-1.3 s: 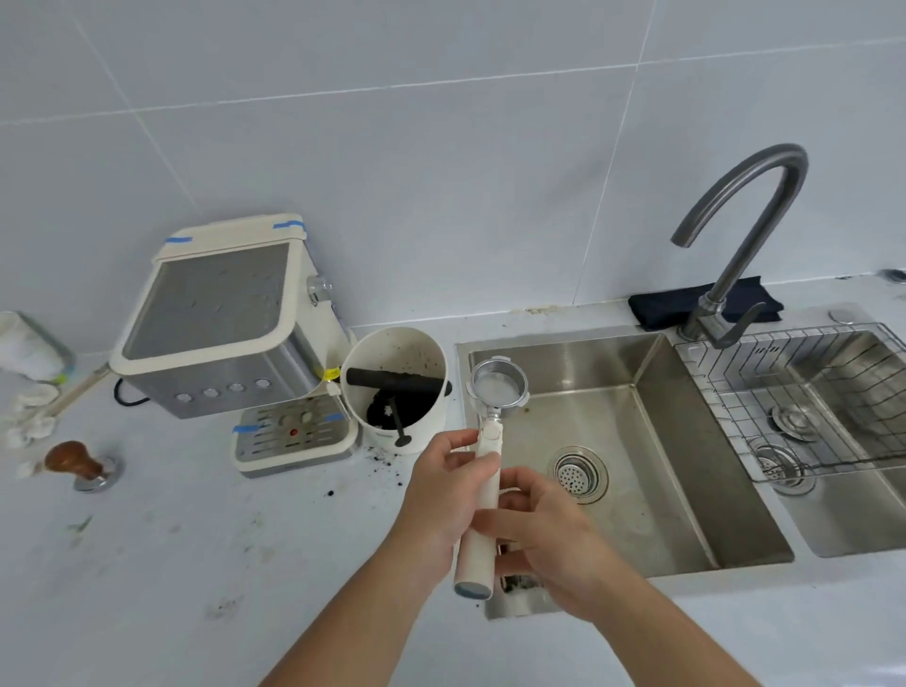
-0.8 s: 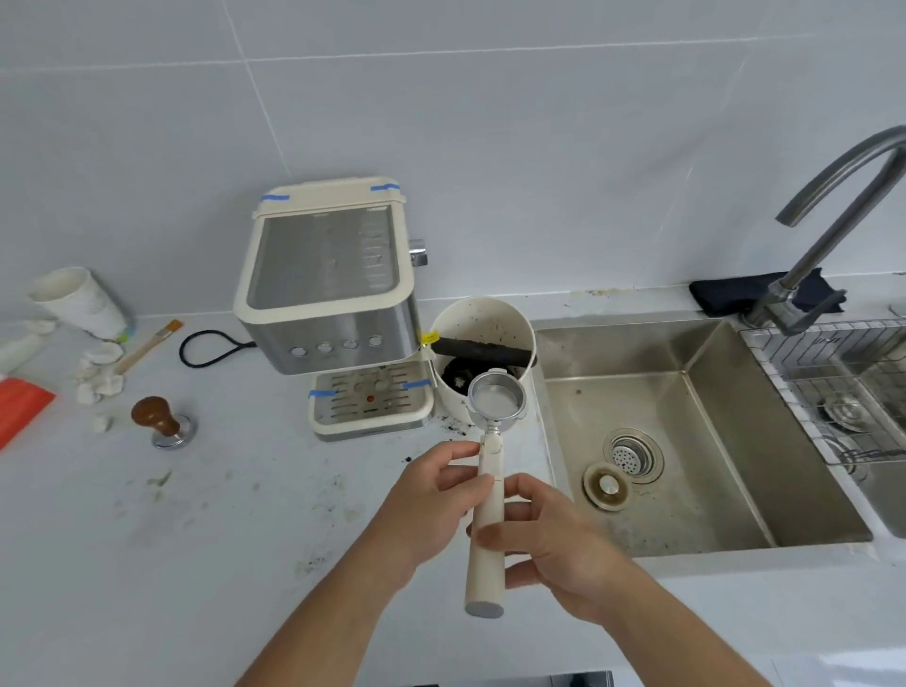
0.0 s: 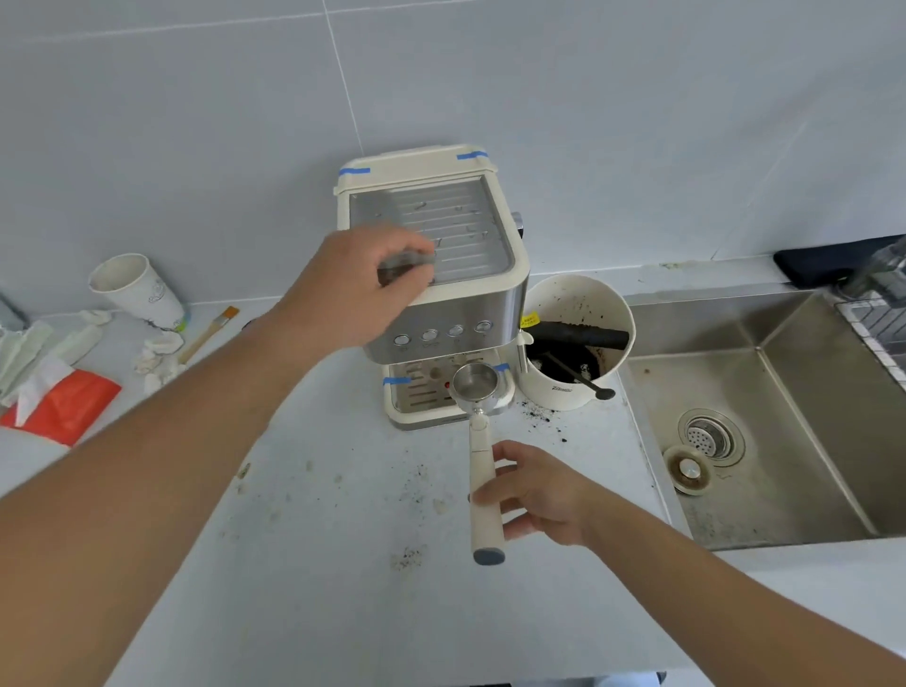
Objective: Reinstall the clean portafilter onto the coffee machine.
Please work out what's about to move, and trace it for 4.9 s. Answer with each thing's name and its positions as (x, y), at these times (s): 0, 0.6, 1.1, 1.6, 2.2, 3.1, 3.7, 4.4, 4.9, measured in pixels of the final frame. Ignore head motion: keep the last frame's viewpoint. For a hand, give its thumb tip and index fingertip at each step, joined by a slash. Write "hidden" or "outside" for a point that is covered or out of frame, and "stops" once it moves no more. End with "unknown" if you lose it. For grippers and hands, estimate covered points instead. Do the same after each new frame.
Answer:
portafilter with cream handle: (481, 455) (453, 393) (443, 381) (443, 385) (415, 388) (388, 384) (356, 360) (374, 380) (392, 382)
left hand: (429, 270)/(436, 255) (460, 254)/(456, 227) (456, 251)/(456, 219) stops
right hand: (474, 502)/(470, 473) (446, 432)/(439, 399) (431, 412)/(426, 379) (435, 421)/(421, 388) (396, 417)/(397, 386) (356, 400)/(377, 373) (345, 360)/(378, 344) (345, 384)/(372, 364) (358, 401)/(378, 370)

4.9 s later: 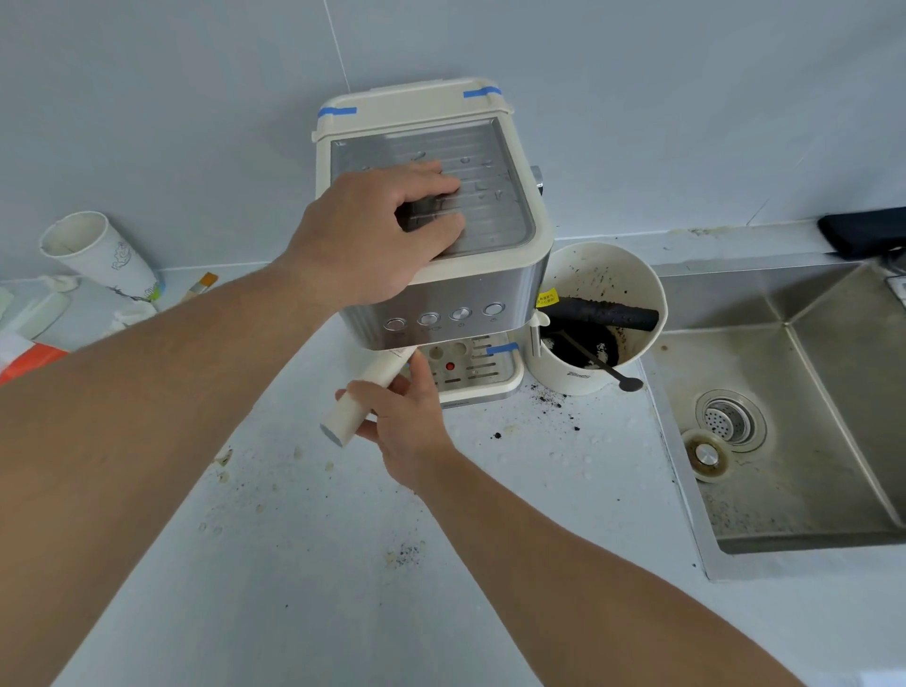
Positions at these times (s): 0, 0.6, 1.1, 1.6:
portafilter with cream handle: (385, 368) (439, 379) stops
left hand: (461, 211)/(461, 174) (463, 221)/(465, 180) (460, 222)/(462, 178) (448, 216)/(436, 223)
right hand: (346, 391)/(369, 355) (411, 424)/(418, 374) (415, 428)/(418, 372) (453, 399)/(442, 387)

